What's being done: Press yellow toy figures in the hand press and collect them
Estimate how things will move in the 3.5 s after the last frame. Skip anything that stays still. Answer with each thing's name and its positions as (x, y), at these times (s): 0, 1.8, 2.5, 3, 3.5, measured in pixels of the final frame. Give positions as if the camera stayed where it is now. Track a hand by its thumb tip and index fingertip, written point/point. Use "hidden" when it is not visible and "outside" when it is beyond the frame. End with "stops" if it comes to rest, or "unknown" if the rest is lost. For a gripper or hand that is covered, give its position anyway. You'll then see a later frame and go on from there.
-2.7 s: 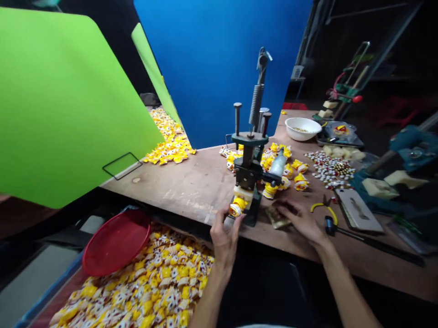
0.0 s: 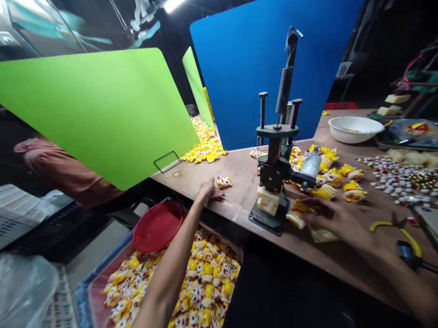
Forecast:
hand press lever with plastic bottle grip: (310, 167) (330, 154) (312, 166) stops
yellow toy figure: (298, 216) (269, 200) (224, 185) (227, 181) (227, 181)
yellow toy figure: hidden hidden hidden (284, 236) (264, 204)
left hand: (213, 177)/(219, 184) (273, 205)/(261, 198) (216, 181)/(218, 189) (267, 235)/(273, 229) (265, 217)/(253, 207)
right hand: (304, 216)/(301, 203) (344, 110)/(325, 133) unknown

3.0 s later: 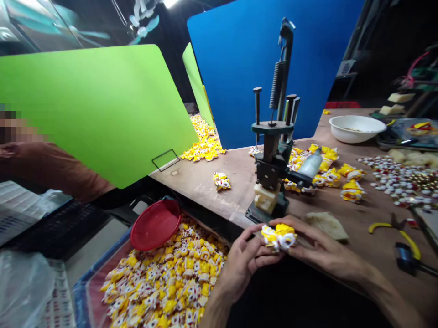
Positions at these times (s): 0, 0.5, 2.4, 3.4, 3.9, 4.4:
hand press lever with plastic bottle grip: (310, 167) (310, 167) (310, 167) (316, 165) (319, 162) (312, 170)
yellow toy figure: (279, 237) (259, 203) (220, 187) stops
yellow toy figure: hidden hidden (309, 208) (262, 205) (259, 200) (225, 190)
left hand: (263, 235)/(269, 228) (262, 216)/(250, 206) (264, 213)/(255, 203) (274, 208)/(246, 191) (266, 204)/(257, 196) (230, 193)/(219, 190)
right hand: (285, 250)/(269, 222) (304, 220)/(296, 211) (321, 210)/(314, 200) (359, 117)/(315, 146) (350, 125)/(326, 143) unknown

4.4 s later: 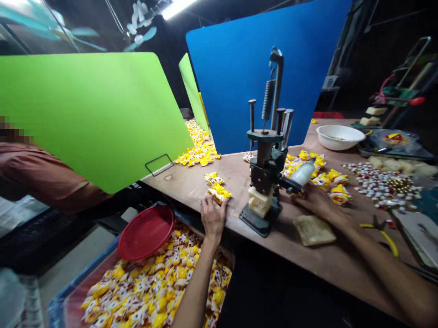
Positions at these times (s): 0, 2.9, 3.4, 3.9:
yellow toy figure: hidden (235, 213) (225, 215) (194, 198)
left hand: (225, 199)/(214, 196) (227, 217)/(236, 214) (220, 216)/(231, 213) (197, 197)/(194, 201)

